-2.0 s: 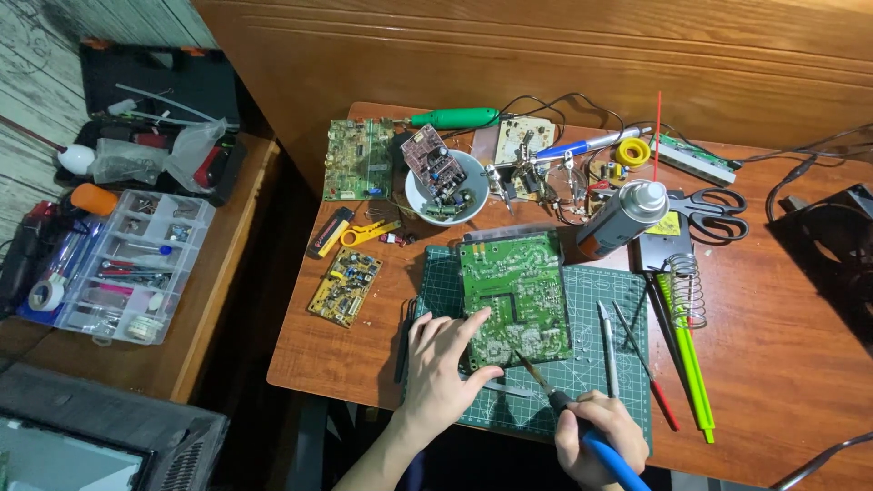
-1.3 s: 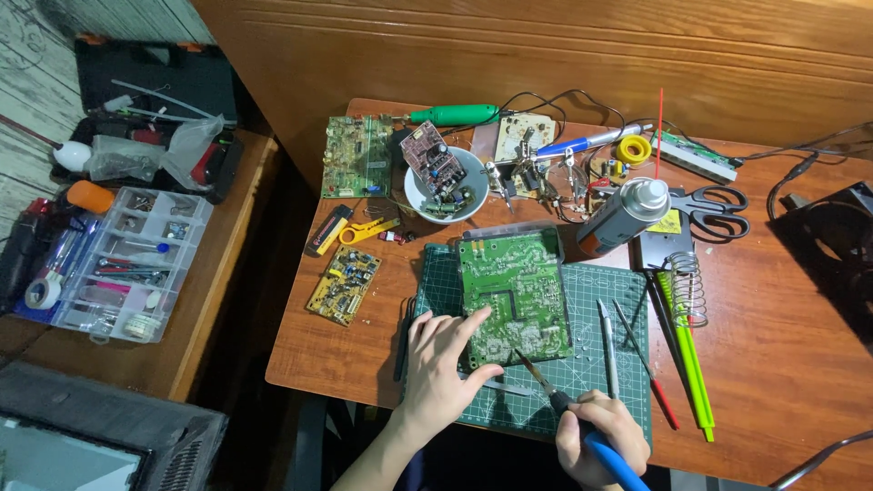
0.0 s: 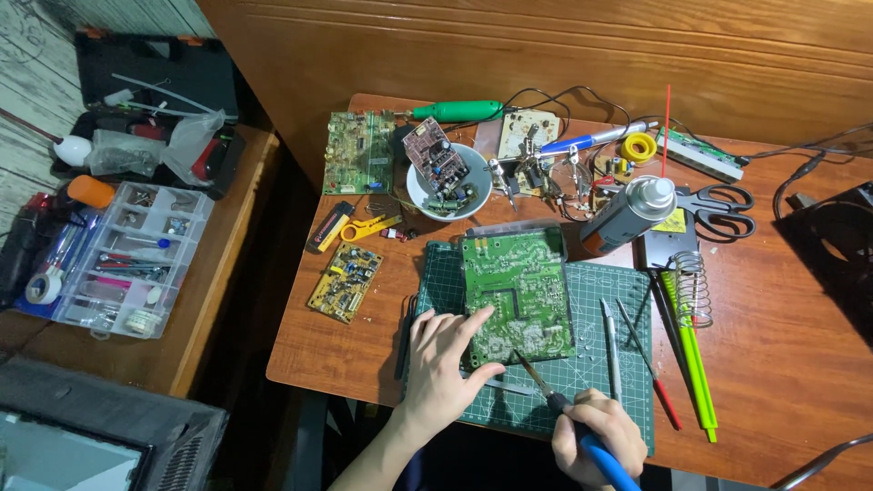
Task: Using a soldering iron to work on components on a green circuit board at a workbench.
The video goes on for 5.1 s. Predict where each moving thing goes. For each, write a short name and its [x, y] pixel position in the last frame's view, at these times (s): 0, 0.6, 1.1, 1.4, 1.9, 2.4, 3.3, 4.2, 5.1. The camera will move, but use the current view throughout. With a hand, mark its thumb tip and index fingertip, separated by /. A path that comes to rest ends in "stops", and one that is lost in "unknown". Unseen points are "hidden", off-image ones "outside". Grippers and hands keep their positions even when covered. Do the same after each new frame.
right hand: [564, 412]/[565, 411] [570, 415]/[571, 412] [578, 409]/[578, 407] [570, 410]/[572, 408] [565, 409]/[568, 410] [576, 419]/[578, 416] [576, 416]/[578, 414] [588, 414]/[591, 414] [580, 413]/[580, 418]

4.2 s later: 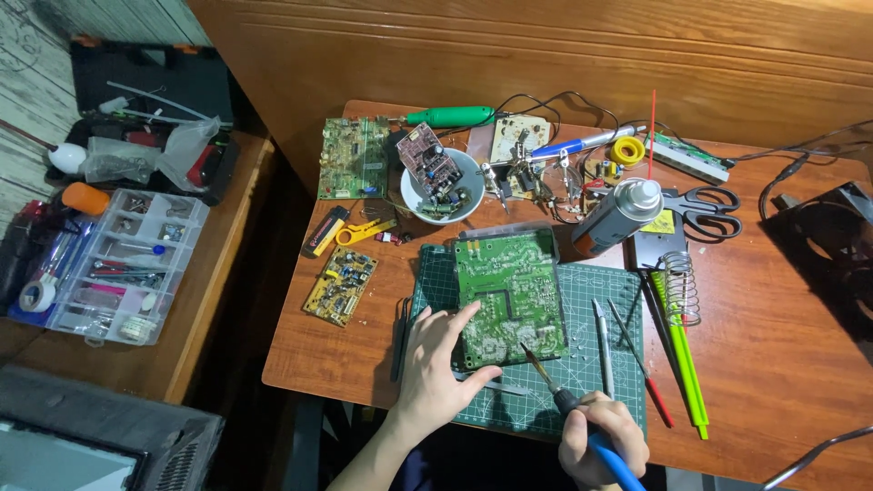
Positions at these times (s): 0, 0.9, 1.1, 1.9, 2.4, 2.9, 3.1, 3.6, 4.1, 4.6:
blue-handled soldering iron: [566, 402] [561, 407] [565, 407] [564, 408] [563, 409] [566, 409] [570, 407] [568, 408] [570, 409] [580, 413]
right hand: [579, 411]/[583, 412] [572, 410]/[572, 416] [579, 413]/[579, 419] [575, 413]/[575, 418] [574, 415]/[574, 418] [577, 415]/[577, 418] [583, 412]/[582, 417] [580, 413]/[580, 418] [585, 413]/[583, 420] [592, 424]/[597, 421]

